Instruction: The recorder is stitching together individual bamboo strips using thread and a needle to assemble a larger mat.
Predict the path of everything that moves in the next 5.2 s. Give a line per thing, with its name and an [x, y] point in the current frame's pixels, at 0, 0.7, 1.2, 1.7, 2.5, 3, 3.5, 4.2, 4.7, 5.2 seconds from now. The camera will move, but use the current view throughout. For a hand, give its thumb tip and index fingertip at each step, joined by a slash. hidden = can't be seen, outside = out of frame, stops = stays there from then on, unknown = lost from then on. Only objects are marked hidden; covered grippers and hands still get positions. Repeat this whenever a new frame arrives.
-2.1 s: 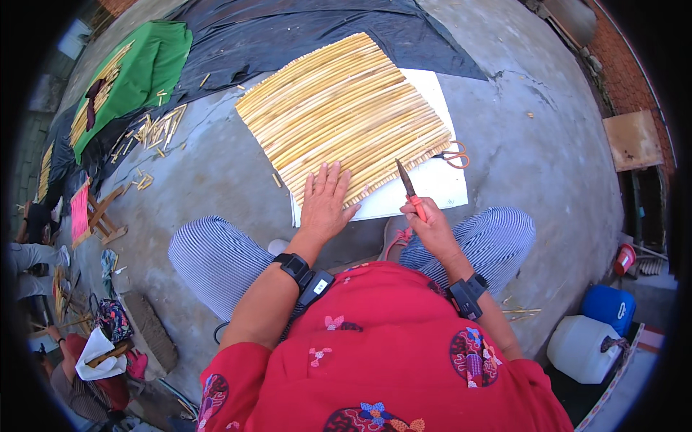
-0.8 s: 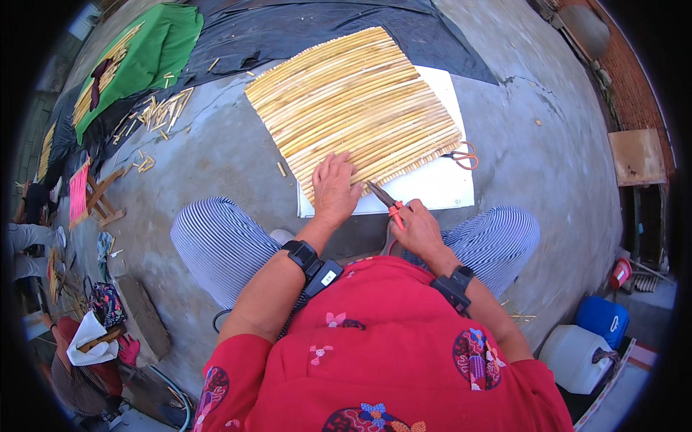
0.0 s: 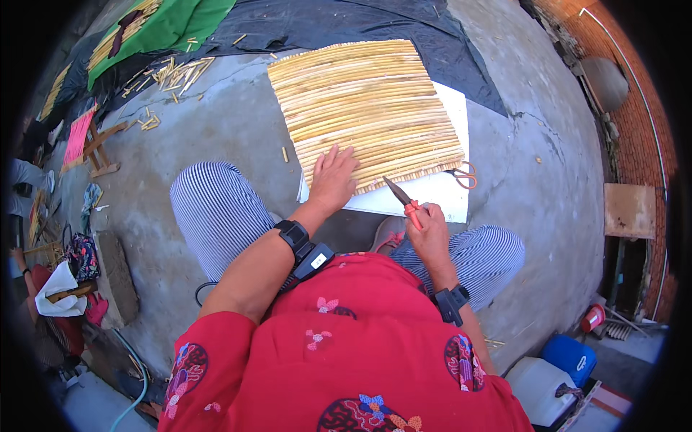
red-handled pliers: [409, 204] [392, 195] [385, 194] [414, 178] [441, 203] [435, 192] stops
orange-handled scissors: [461, 174] [461, 174] [461, 174] [461, 174] [461, 174] [461, 174] [455, 174] [445, 172] [414, 181] [400, 191]
pink-and-white thread: hidden hidden hidden hidden hidden [341, 167] [332, 155] [326, 149] stops
left hand: [355, 183]/[357, 165] [349, 178]/[356, 160] [358, 183]/[350, 154] [357, 187]/[352, 155] [332, 141]/[333, 148] [320, 139]/[315, 139] [366, 183]/[358, 169] [365, 175]/[360, 174] [368, 177]/[361, 173] [357, 175]/[354, 175]
right hand: [410, 221]/[413, 214] [398, 214]/[398, 198] [387, 214]/[393, 210] [407, 198]/[415, 190] [427, 213]/[436, 216] [444, 192]/[445, 188] [465, 179]/[463, 173] [441, 197]/[445, 192] [414, 199]/[415, 196] [392, 186]/[385, 197]

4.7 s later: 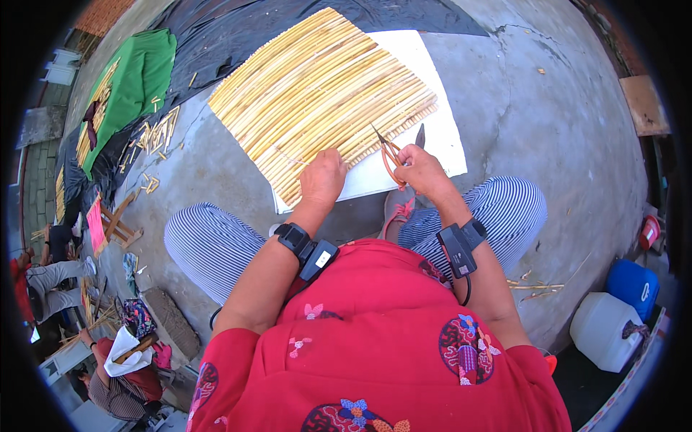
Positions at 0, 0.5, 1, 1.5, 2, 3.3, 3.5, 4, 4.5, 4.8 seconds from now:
bamboo strip mat: [321, 103] [321, 103] [321, 103] [321, 103] [321, 103] [301, 104] [296, 107] [282, 112] [264, 120] [258, 121]
orange-handled scissors: [389, 153] [375, 170] [366, 193] [361, 188] [363, 185] [442, 144] stops
pink-and-white thread: [290, 157] [288, 159] [285, 159] [283, 159] [284, 159] [297, 159] [303, 160] [325, 163] [285, 166] [303, 150]
left hand: [344, 165]/[335, 164] [332, 169]/[329, 169] [331, 173]/[326, 173] [330, 174]/[326, 174] [329, 172]/[326, 172] [305, 183]/[307, 177] [305, 181]/[308, 175] [310, 178]/[313, 170] [330, 186]/[325, 163] [300, 175]/[276, 161]
right hand: [398, 172]/[400, 167] [362, 170]/[369, 180] [357, 183]/[360, 211] [350, 181]/[354, 205] [353, 178]/[358, 201] [342, 176]/[344, 169] [334, 171]/[340, 166] [333, 170]/[340, 169] [269, 112]/[276, 112] [299, 91]/[306, 94]

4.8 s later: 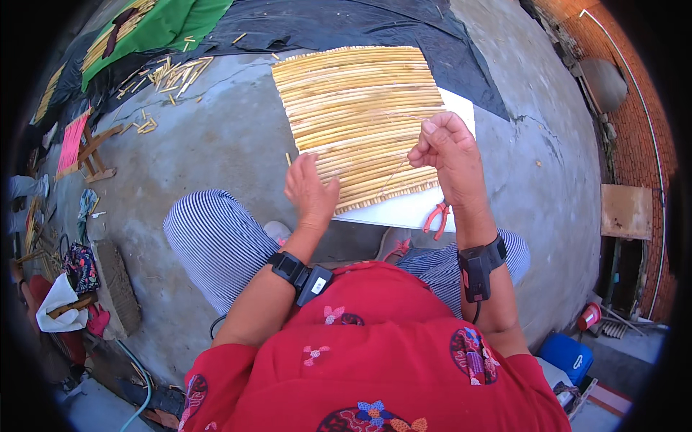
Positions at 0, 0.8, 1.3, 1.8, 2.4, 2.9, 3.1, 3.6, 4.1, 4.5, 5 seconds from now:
bamboo strip mat: [364, 124] [374, 120] [351, 76] [346, 76] [349, 78] [364, 95] [358, 98] [347, 120] [351, 138] stops
pink-and-white thread: [396, 173] hidden hidden [408, 127] [350, 182] [274, 226] [255, 259] [248, 271] [252, 268] [251, 272] [401, 247]
left hand: [337, 184]/[318, 161] [335, 126]/[336, 134] [419, 121]/[416, 106] [401, 134]/[404, 139] [290, 236]/[294, 241] [167, 336]/[170, 337] [189, 330]/[188, 330] [365, 190]/[355, 163] [337, 186]/[345, 206] [332, 189]/[334, 210] [341, 197]/[346, 205]
right hand: [424, 124]/[422, 128] [427, 172]/[427, 147] [441, 116]/[442, 94] [436, 115]/[438, 93] [437, 117]/[439, 96] [426, 134]/[427, 111] [417, 143]/[414, 121] [393, 179]/[388, 157] [390, 193]/[388, 178] [439, 201]/[443, 202] [428, 197]/[433, 221]

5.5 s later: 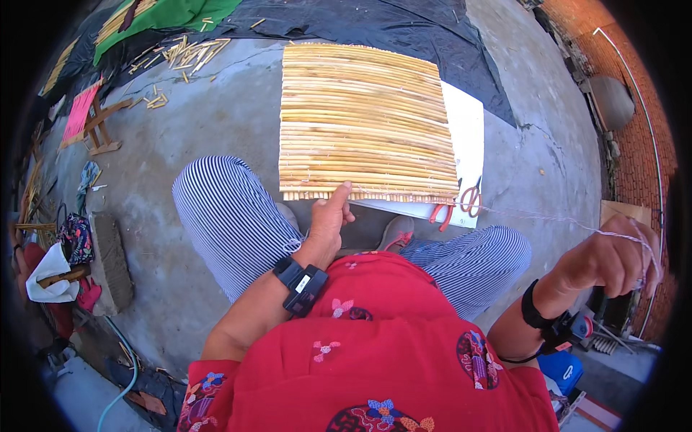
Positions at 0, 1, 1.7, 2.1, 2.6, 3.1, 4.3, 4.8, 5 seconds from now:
pink-and-white thread: [551, 218] [400, 213] [362, 202] [518, 220] [395, 217] [356, 210] [361, 202] [442, 185] [520, 211]
right hand: [657, 275]/[642, 288] [442, 228]/[442, 223] [388, 182]/[372, 189] [601, 255]/[595, 275] [444, 246]/[452, 243] [362, 202]/[368, 188] [368, 192]/[365, 192] [514, 166]/[507, 171] [608, 198]/[602, 211]

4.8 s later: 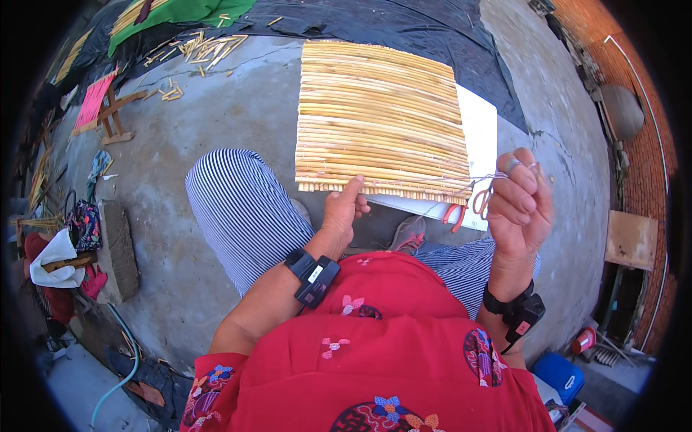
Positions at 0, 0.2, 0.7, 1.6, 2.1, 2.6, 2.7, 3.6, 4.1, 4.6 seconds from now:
bamboo strip mat: [379, 118] [381, 119] [384, 121] [393, 130] [404, 128] stops
pink-and-white thread: [460, 180] [533, 202] [549, 247] [562, 278] [594, 266] [577, 244] [571, 240] [501, 122] [429, 140] [414, 160]
metal sewing needle: hidden hidden hidden hidden hidden hidden hidden [546, 280] [521, 233] [478, 234]
left hand: [361, 177]/[361, 191] [359, 177]/[359, 190] [359, 177]/[358, 189] [373, 195]/[373, 207] [480, 288]/[491, 276] [439, 231]/[429, 242] [416, 254]/[416, 244] [465, 7]/[462, 25] [372, 61]/[373, 52] [436, 118]/[430, 126]
right hand: [528, 166]/[521, 171] [617, 199]/[611, 211] unknown

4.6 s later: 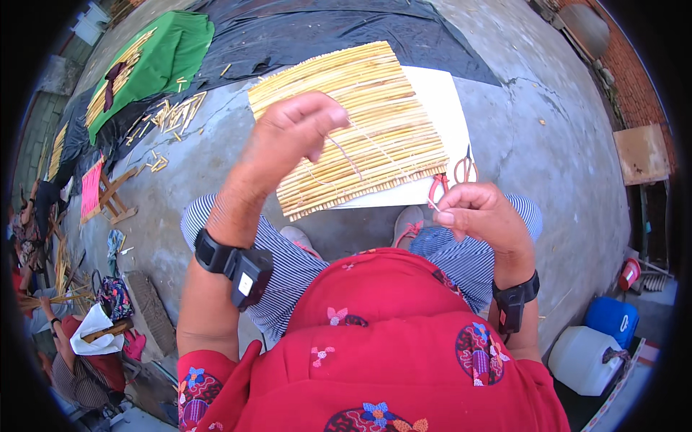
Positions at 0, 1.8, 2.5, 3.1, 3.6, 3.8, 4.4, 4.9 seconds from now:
bamboo strip mat: [347, 127] [347, 127] [337, 126] [342, 130] [336, 126] [330, 122] [316, 123] [265, 129]
pink-and-white thread: [351, 157] [341, 148] [328, 149] [332, 151] [331, 147] [329, 140] [314, 134] [299, 135]
metal sewing needle: [435, 205] [435, 177] [399, 164] [377, 157] [370, 160] [370, 157] [356, 156] [336, 183]
left hand: [337, 113]/[342, 122] [328, 118]/[322, 123] [311, 197]/[308, 201] [321, 198]/[332, 211] [316, 196]/[324, 205] [311, 187]/[322, 193] [294, 172]/[302, 176] [238, 176]/[240, 168]
right hand: [442, 217]/[439, 215] [449, 179]/[447, 181] [425, 109]/[423, 114] [378, 160]/[380, 162] [373, 169]/[374, 165] [372, 164]/[372, 161] [357, 163]/[356, 160] [339, 183]/[336, 178]

